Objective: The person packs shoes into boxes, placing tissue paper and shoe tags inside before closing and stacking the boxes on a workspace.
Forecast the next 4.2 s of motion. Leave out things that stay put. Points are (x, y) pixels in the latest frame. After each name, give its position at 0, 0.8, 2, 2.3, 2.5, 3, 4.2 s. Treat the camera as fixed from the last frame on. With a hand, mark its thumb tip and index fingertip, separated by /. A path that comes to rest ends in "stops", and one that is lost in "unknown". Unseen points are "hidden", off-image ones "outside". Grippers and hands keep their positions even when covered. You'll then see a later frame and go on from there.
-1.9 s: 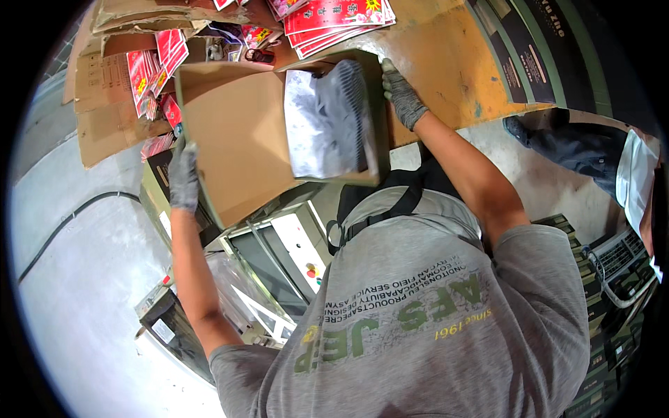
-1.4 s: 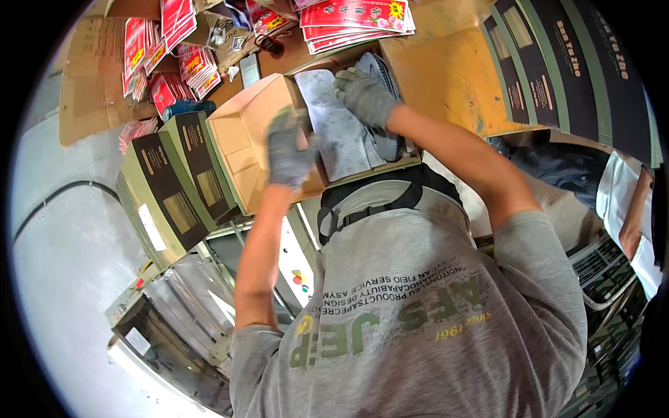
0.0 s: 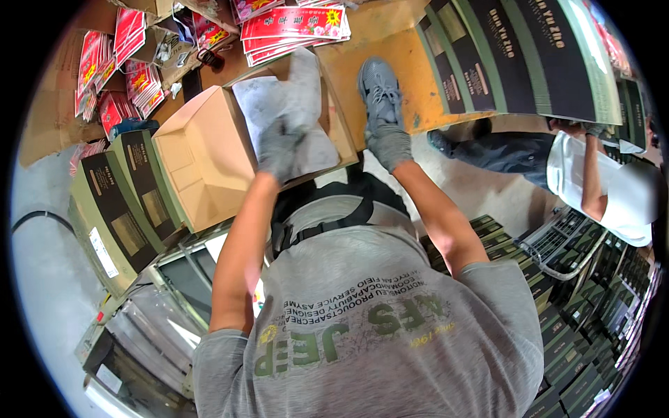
gray sneaker: (382, 99) (334, 101) stops
gray sneaker with brown tag: hidden (288, 134) (231, 107) (256, 102) (256, 104) (272, 115) (310, 116)
white tissue paper: (284, 115) (242, 147) (205, 157) stops
left hand: (301, 130)/(285, 118) (220, 184)/(212, 176) (205, 121)/(213, 105) (233, 127)/(225, 109) (235, 120)/(230, 110) (242, 109)/(243, 108) (300, 149)/(296, 89)
right hand: (369, 130)/(379, 118) (282, 137)/(284, 129) (295, 136)/(298, 120) (304, 132)/(310, 127) (310, 125)/(303, 124) (327, 113)/(338, 115) (334, 64)/(344, 77)

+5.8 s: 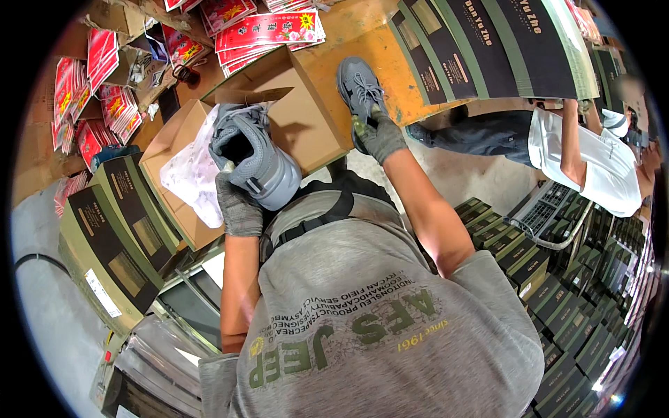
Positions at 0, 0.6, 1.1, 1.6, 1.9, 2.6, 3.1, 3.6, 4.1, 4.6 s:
gray sneaker: (362, 99) (349, 100) (356, 107) (333, 88) (337, 46) (380, 47) (348, 81) (346, 93) (359, 95) (331, 72)
gray sneaker with brown tag: (251, 155) (262, 164) (250, 155) (260, 123) (238, 71) (277, 60) (276, 99) (264, 123) stops
white tissue paper: (193, 172) (193, 172) (193, 172) (193, 172) (193, 172) (193, 172) (193, 172) (193, 172) (198, 164) (242, 164)
left hand: (228, 165)/(238, 146) (240, 173)/(248, 155) (233, 172)/(273, 145) (265, 180)/(245, 134) (251, 145)/(221, 102) (269, 105)/(234, 62) (280, 133)/(260, 110) (326, 139)/(302, 97) (244, 157)/(201, 154) (297, 130)/(284, 120)
right hand: (375, 108)/(366, 113) (365, 120)/(361, 119) (376, 119)/(370, 111) (362, 138)/(360, 79) (386, 123)/(372, 34) (346, 114)/(391, 33) (367, 111)/(379, 70) (353, 142)/(373, 100) (373, 133)/(390, 103) (371, 100)/(380, 56)

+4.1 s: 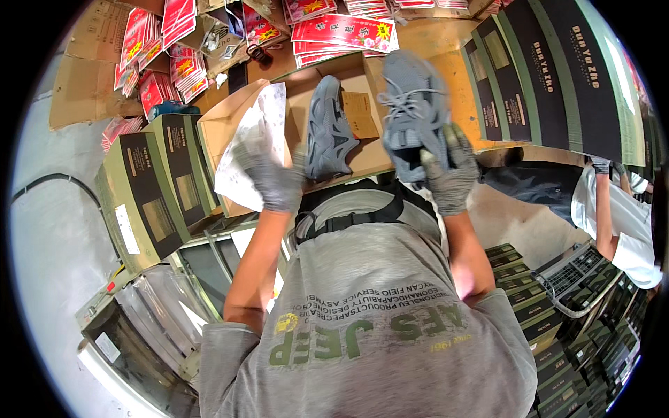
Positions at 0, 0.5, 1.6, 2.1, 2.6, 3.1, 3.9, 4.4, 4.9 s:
gray sneaker: (416, 115) (390, 90) (433, 93) (430, 96) (430, 96) (430, 96) (375, 67) (363, 135) (367, 123)
gray sneaker with brown tag: (328, 127) (328, 127) (328, 127) (327, 134) (324, 114) (328, 140) hidden hidden hidden
white tissue paper: (253, 144) (299, 151) (281, 120) (277, 124) (274, 149) (272, 159) (333, 135) (317, 138) (320, 138)
left hand: (297, 148)/(258, 135) (353, 134)/(343, 122) (230, 161)/(222, 144) (297, 146)/(294, 143) (324, 177)/(332, 163) (260, 186)/(236, 192) (339, 153)/(328, 120) (335, 154)/(322, 120) (348, 269)/(369, 253)
right hand: (423, 154)/(445, 129) (426, 122)/(441, 82) (457, 103)/(463, 93) (347, 130)/(353, 126) (363, 120)/(378, 96) (393, 148)/(427, 128) (408, 97)/(408, 53) (355, 103)/(352, 87) (383, 134)/(384, 118)

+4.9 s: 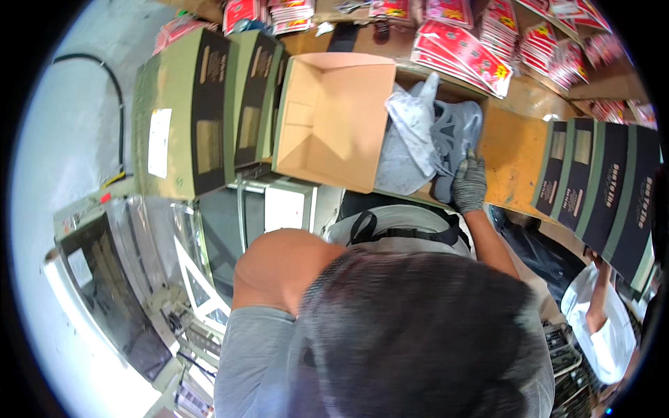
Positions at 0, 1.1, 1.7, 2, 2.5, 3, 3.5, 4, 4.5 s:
olive green cardboard shoe box: (382, 131) (388, 131) (409, 135) (432, 142) (428, 132) (439, 145) (430, 144) (452, 122) (452, 122)
red printed card: (465, 54) (462, 41) (434, 145) hidden hidden hidden hidden hidden hidden
small red and black tool: (382, 31) (382, 31) (382, 31) (382, 31) (382, 31) (382, 31) (373, 23) (458, 131) (442, 142)
left hand: (464, 293)/(488, 286) (336, 183)/(341, 183) (385, 213)/(379, 192) (398, 183)/(376, 157) (440, 180)/(441, 165) (389, 136)/(375, 130) (383, 33)/(366, 24) (431, 131)/(441, 147) (435, 145)/(439, 157)
right hand: (466, 164)/(471, 150) (480, 67)/(484, 65) (479, 153)/(480, 134) (487, 159)/(491, 145) (462, 102)/(462, 96) (465, 167)/(481, 163) (470, 165)/(489, 162) (442, 144)/(465, 128) (430, 164)/(453, 139)

